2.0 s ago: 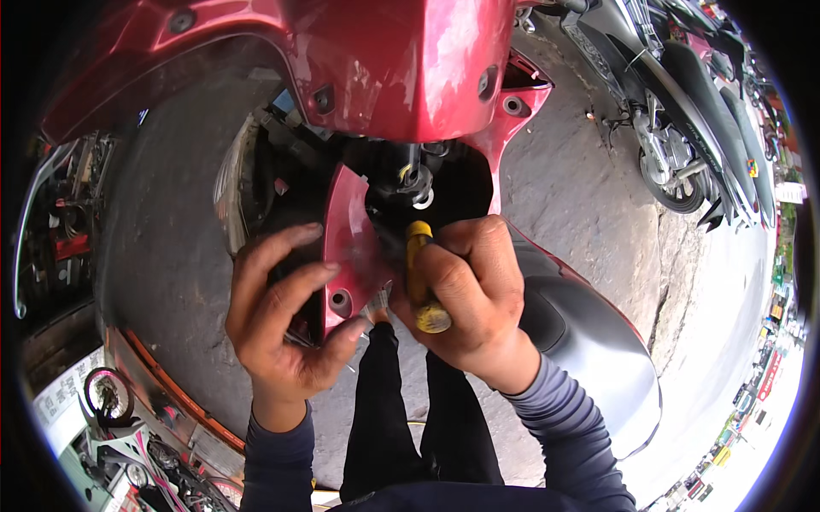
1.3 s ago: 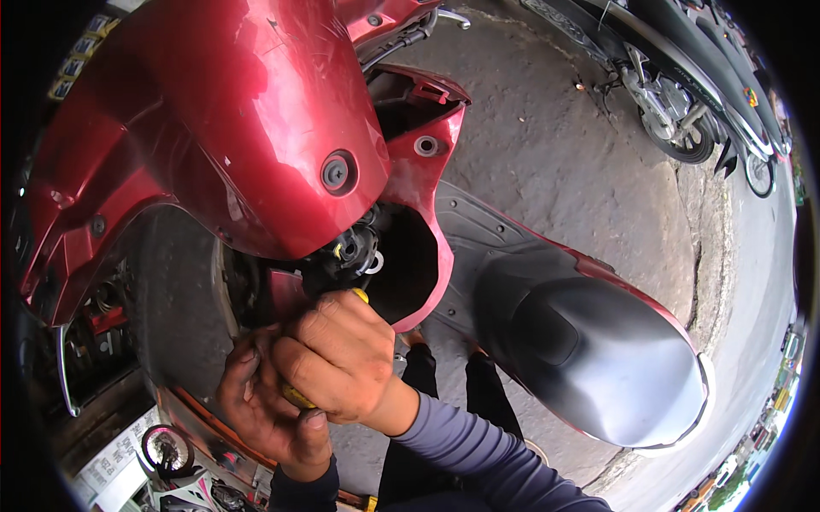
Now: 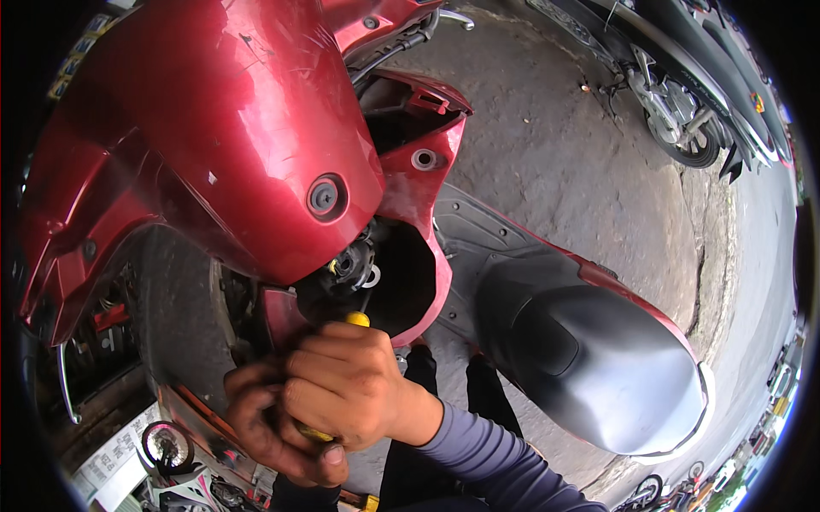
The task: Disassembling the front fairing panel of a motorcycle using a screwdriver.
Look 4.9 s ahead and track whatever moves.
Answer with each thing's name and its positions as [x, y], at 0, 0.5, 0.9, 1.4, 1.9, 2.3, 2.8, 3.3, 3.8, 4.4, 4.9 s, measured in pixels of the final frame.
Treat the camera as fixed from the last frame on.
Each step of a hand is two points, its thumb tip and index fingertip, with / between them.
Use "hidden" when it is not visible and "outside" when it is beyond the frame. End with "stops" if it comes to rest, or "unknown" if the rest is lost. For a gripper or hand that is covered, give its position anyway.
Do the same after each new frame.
yellow and blue screwdriver: [350, 337] [351, 335] [356, 332] [457, 288] [469, 245] [440, 263] [425, 270] [409, 281] [403, 280] [392, 277] [392, 270]
left hand: [336, 448]/[251, 372] [340, 448]/[263, 375] [346, 441]/[278, 367] [364, 396]/[344, 393] [334, 383]/[329, 401] [321, 381]/[319, 400] [332, 386]/[323, 406] [333, 389]/[322, 410] [334, 390]/[323, 409] [330, 392]/[320, 413] [341, 390]/[327, 407]
right hand: [299, 421]/[318, 401] [292, 411]/[315, 397] [295, 395]/[322, 388] [541, 301]/[536, 268] [597, 169]/[565, 166] [560, 169]/[524, 215] [522, 192]/[500, 229] [503, 214]/[485, 248] [486, 204]/[479, 238] [463, 194]/[474, 242] [432, 176]/[446, 224]

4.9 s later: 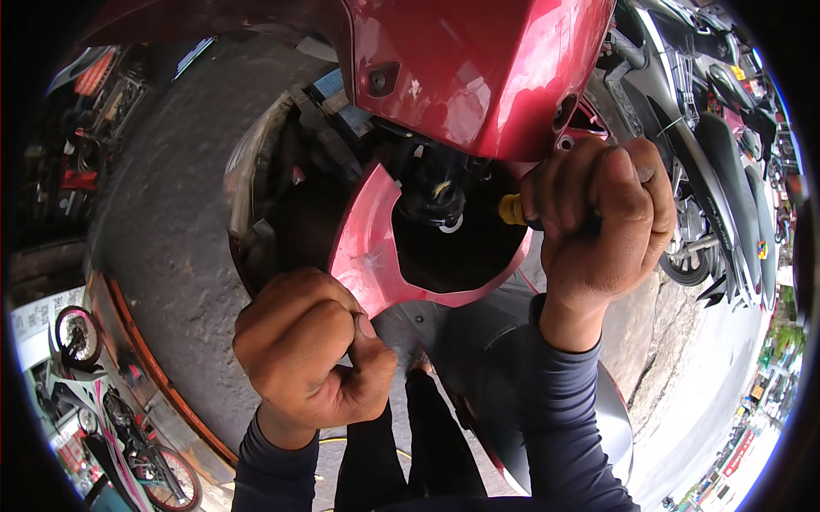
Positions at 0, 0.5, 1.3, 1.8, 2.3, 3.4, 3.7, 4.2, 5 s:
yellow and blue screwdriver: [523, 210] [539, 263] [568, 252] [530, 205] [538, 205] [539, 228] [512, 211] [511, 239] [421, 271]
left hand: [358, 333]/[335, 348] [365, 330]/[345, 345] [355, 323]/[334, 340] [356, 326]/[330, 348] [358, 329]/[333, 350] [369, 323]/[344, 343] [365, 333]/[348, 350] [360, 338]/[340, 351] [355, 335]/[355, 270]
right hand: [615, 150]/[599, 190] [483, 235]/[513, 252] [557, 223]/[554, 247] [612, 143]/[597, 182] [645, 149]/[621, 189] [654, 222]/[623, 241] [602, 158]/[588, 195] [627, 253]/[597, 268] [321, 343]/[355, 344]

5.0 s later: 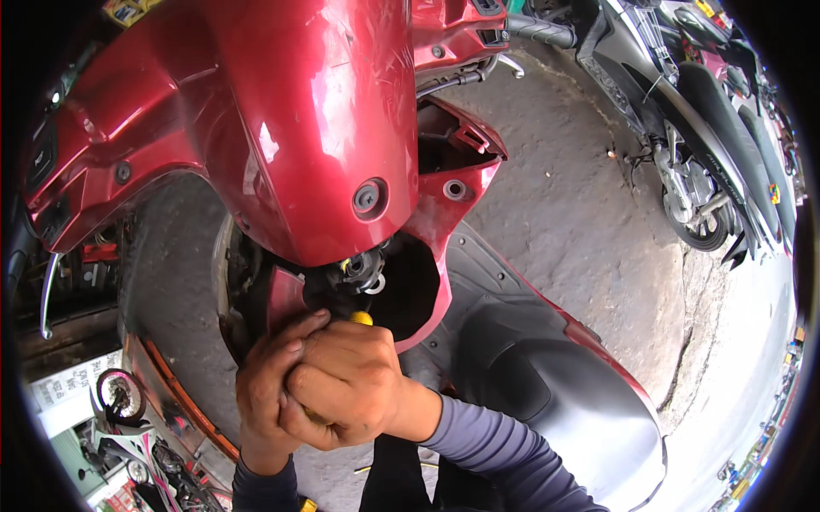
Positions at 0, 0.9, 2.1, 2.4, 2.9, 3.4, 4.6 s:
yellow and blue screwdriver: [359, 330] [355, 320] [334, 332] [346, 333] [360, 320] [358, 323] [398, 365]
left hand: [315, 385]/[297, 341] [296, 370]/[280, 330] [306, 374]/[301, 332] [327, 358]/[304, 327] [313, 356]/[305, 318] [309, 366]/[300, 328] [383, 317]/[369, 263]
right hand: [285, 394]/[310, 393] [257, 386]/[281, 369] [257, 398]/[264, 374] [287, 406]/[299, 369] [278, 377]/[309, 380] [276, 397]/[304, 390] [349, 354]/[371, 347]

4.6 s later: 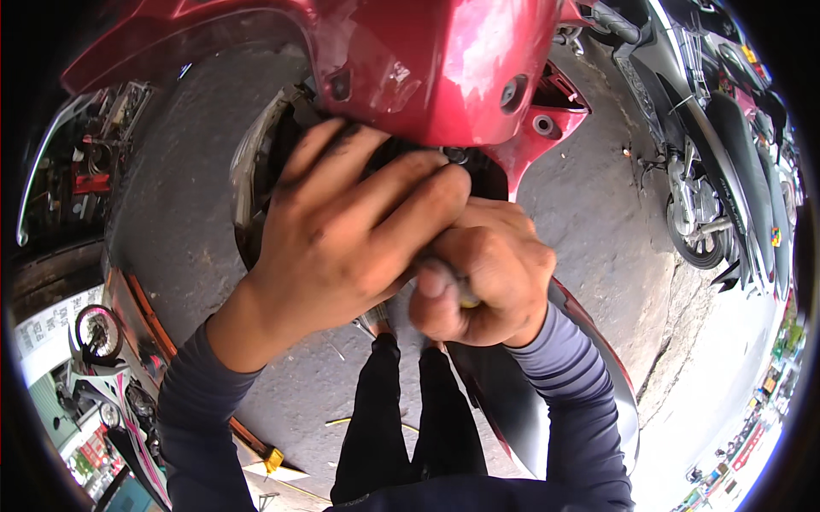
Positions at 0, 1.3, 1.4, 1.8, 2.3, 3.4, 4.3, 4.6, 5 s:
yellow and blue screwdriver: [461, 288] [565, 197] [569, 200] [521, 179] [498, 208] [519, 196] [541, 186] [539, 188] [640, 360]
left hand: [439, 238]/[438, 176] [459, 177]/[438, 176] [466, 173]/[443, 170] [464, 163]/[451, 147] [457, 154]/[445, 139] [493, 382]/[479, 355] [570, 275]/[523, 203] [569, 279]/[522, 207] [518, 380]/[528, 328]
right hand: [406, 270]/[432, 265] [628, 189]/[574, 193] [639, 194]/[576, 195] [631, 132]/[587, 158] [577, 218]/[549, 218] [642, 194]/[596, 195] [655, 153]/[625, 169] [654, 163]/[624, 174] [660, 480]/[647, 469]

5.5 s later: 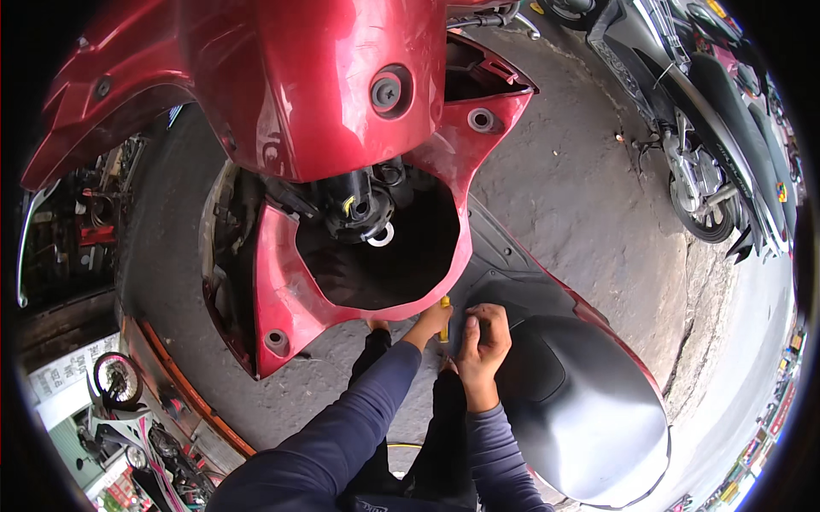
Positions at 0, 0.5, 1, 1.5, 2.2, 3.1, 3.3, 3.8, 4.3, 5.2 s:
yellow and blue screwdriver: [445, 314] hidden hidden hidden hidden [492, 258] stops
handlebar with glossy red cover: [301, 58] [301, 58] [301, 58] [421, 86] [296, 139] [259, 111] [252, 95] [209, 117] [260, 90] [291, 81]
left hand: [466, 313]/[459, 292] [237, 387]/[264, 377] [383, 207]/[391, 181] [385, 214]/[403, 193] [357, 207]/[370, 174] [301, 182]/[317, 152] [330, 147]/[345, 124] [282, 131]/[306, 110] [257, 124]/[284, 107] [228, 140]/[263, 121]
right hand: [488, 320]/[490, 320] [434, 266]/[450, 199] [508, 219]/[498, 176] [580, 23]/[538, 27] outside outside outside [383, 5]/[411, 5] [438, 149]/[434, 148] [510, 116]/[508, 108]

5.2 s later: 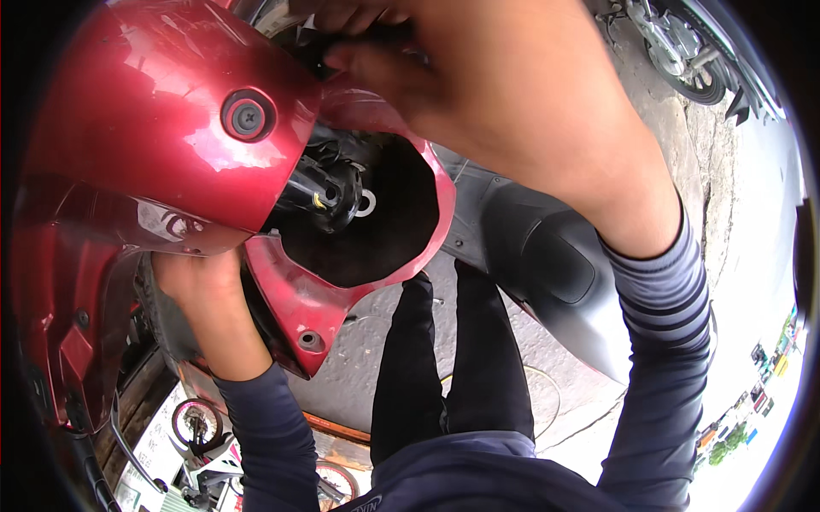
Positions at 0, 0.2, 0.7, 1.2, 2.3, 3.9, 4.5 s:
yellow and blue screwdriver: [454, 176] [454, 176] [516, 200] [561, 221] [422, 248] [382, 302] [385, 255]
left hand: [142, 209]/[162, 169] [144, 248]/[160, 202] [165, 326]/[162, 277] [311, 276]/[273, 243] [319, 276]/[286, 236] [317, 273]/[285, 228] [315, 271]/[291, 223]
right hand: [376, 29]/[374, 20] [510, 202]/[506, 195] [425, 230]/[432, 213] [556, 272]/[574, 245] [436, 296]/[408, 254] [357, 336]/[387, 271] [502, 330]/[451, 226]

